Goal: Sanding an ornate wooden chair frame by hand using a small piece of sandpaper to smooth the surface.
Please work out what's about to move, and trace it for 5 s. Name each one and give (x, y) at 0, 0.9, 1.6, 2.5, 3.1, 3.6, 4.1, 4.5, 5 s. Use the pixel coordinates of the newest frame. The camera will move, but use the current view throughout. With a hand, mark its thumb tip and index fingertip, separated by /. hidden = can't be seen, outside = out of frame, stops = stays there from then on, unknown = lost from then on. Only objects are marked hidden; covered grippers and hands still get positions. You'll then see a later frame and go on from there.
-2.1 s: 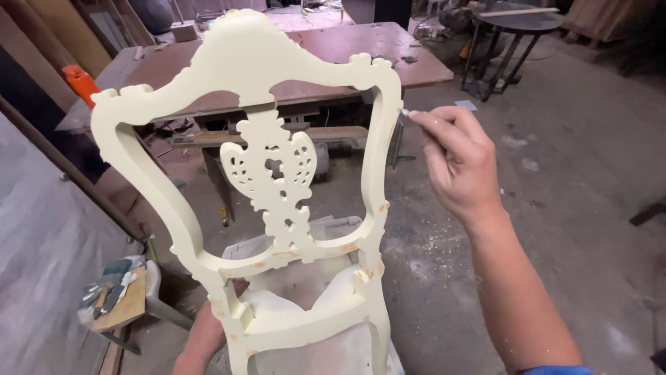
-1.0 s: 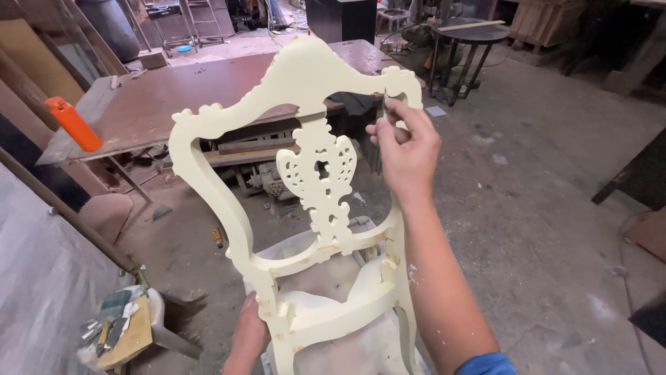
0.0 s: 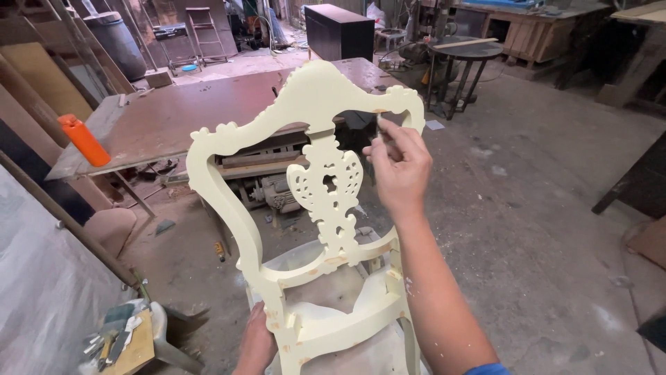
small metal putty blade: (379, 118) (366, 114) (369, 116) (303, 116) (292, 112) (283, 106) (278, 118) stops
right hand: (376, 140)/(376, 123) (371, 136)/(367, 119) (373, 136)/(364, 120) (322, 135)/(308, 119) (311, 134)/(292, 116) (307, 129)/(288, 110) (295, 134)/(279, 114) (295, 136)/(278, 115) (302, 132)/(284, 116)

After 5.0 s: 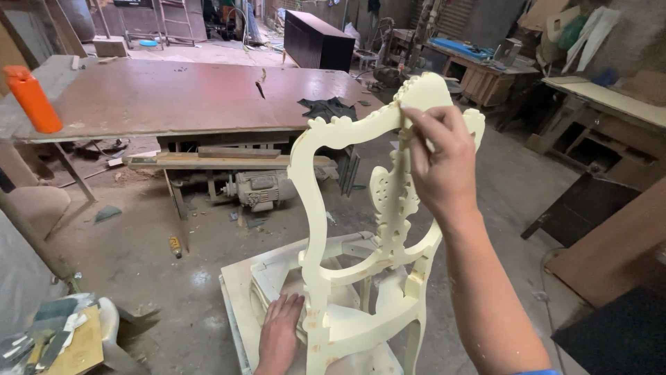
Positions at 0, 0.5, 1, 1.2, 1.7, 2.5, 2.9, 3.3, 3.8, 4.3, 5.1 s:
small metal putty blade: (403, 108) (381, 151) (332, 159) (332, 165) (327, 155) (332, 158) (318, 169) (460, 277) outside outside outside
left hand: (291, 319)/(302, 297) (292, 322)/(303, 301) (292, 327)/(305, 304) (290, 327)/(305, 304) (289, 328)/(305, 303) (289, 328)/(305, 303) (288, 329)/(305, 302) (292, 319)/(301, 299) (295, 315)/(290, 297) (302, 294)/(298, 288) (297, 296)/(299, 283)
right hand: (418, 127)/(406, 110) (396, 169)/(388, 160) (349, 188)/(334, 166) (351, 190)/(334, 167) (346, 185)/(333, 162) (346, 190)/(331, 161) (346, 195)/(330, 168) (465, 297)/(459, 286) outside outside outside

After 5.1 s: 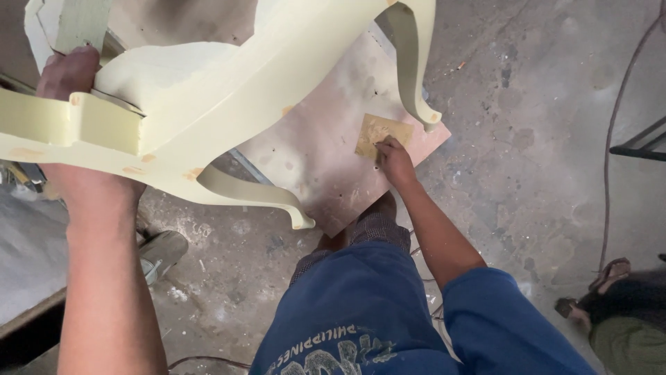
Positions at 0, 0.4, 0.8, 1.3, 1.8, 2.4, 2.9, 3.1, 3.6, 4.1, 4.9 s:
small metal putty blade: (378, 146) (378, 145) (377, 147) (341, 229) outside outside outside outside outside outside outside
left hand: (108, 94)/(89, 59) (112, 96)/(94, 57) (118, 95)/(95, 56) (136, 106)/(129, 63) (163, 96)/(155, 57) (171, 93)/(164, 56) (173, 94)/(160, 55) (173, 92)/(161, 54) (172, 92)/(163, 54) (166, 91)/(156, 51) (158, 79)/(149, 39)
right hand: (381, 154)/(374, 144) (381, 154)/(374, 149) (380, 158)/(374, 147) (353, 231)/(338, 232) (4, 228)/outside outside outside outside outside outside outside

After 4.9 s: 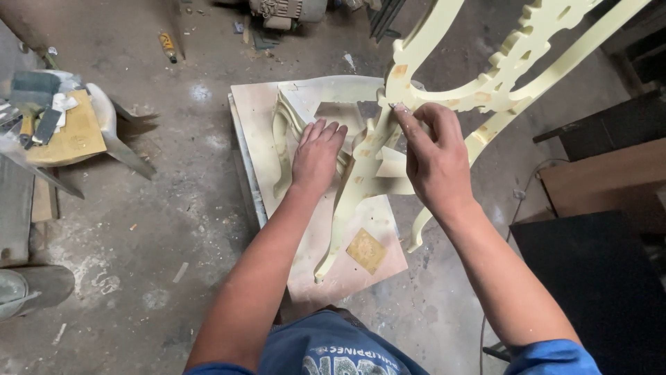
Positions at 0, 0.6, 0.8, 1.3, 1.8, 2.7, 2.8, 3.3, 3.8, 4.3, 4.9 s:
small metal putty blade: (394, 106) (455, 41) outside outside outside outside outside outside outside outside outside
right hand: (419, 125)/(395, 110) (477, 72)/(456, 45) (505, 19)/outside outside outside outside outside outside outside outside outside

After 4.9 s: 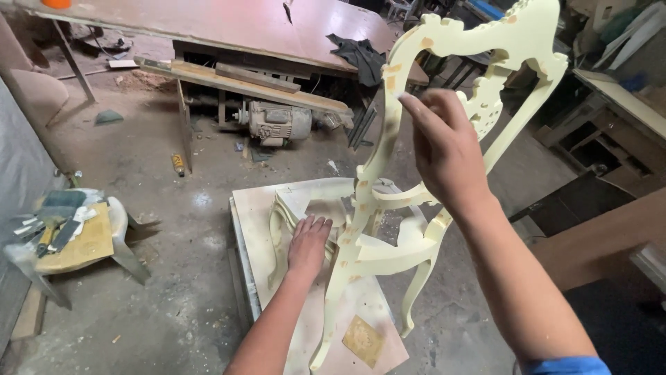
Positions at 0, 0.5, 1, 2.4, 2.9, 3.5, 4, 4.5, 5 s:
small metal putty blade: (401, 96) (475, 283) (436, 343) (370, 348) (367, 347) (367, 349) (406, 316) (475, 166) (497, 132)
left hand: (319, 237)/(330, 224) (318, 240)/(328, 223) (317, 235)/(325, 217) (333, 225)/(332, 211) (337, 225)/(337, 209) (332, 219)/(334, 207) (338, 217)/(338, 205) (333, 232)/(335, 227) (333, 236)/(338, 234)
right hand: (420, 120)/(400, 102) (483, 288)/(476, 290) (439, 342)/(435, 345) (372, 355)/(366, 347) (368, 356)/(363, 346) (366, 364)/(364, 350) (412, 319)/(403, 314) (488, 183)/(484, 175) (504, 150)/(504, 136)

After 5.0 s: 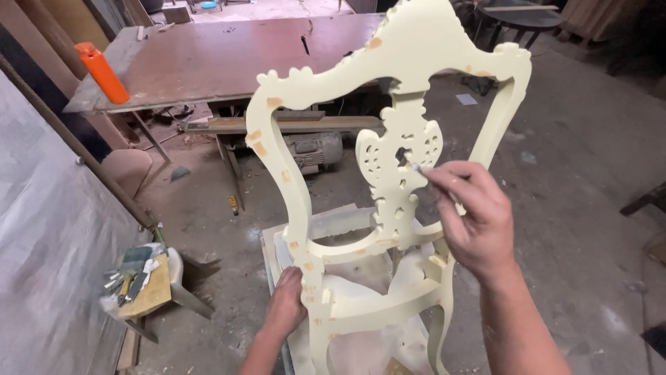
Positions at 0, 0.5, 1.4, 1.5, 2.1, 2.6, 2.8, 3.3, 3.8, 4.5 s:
small metal putty blade: (420, 169) (387, 183) (383, 184) (384, 181) (388, 181) (388, 179) (387, 181) (393, 186) (403, 177) (442, 213)
right hand: (438, 188)/(427, 173) (410, 202)/(393, 185) (402, 202)/(386, 185) (402, 199)/(387, 183) (413, 199)/(394, 182) (411, 200)/(393, 182) (405, 200)/(391, 181) (410, 204)/(395, 185) (427, 199)/(406, 182) (462, 230)/(447, 217)

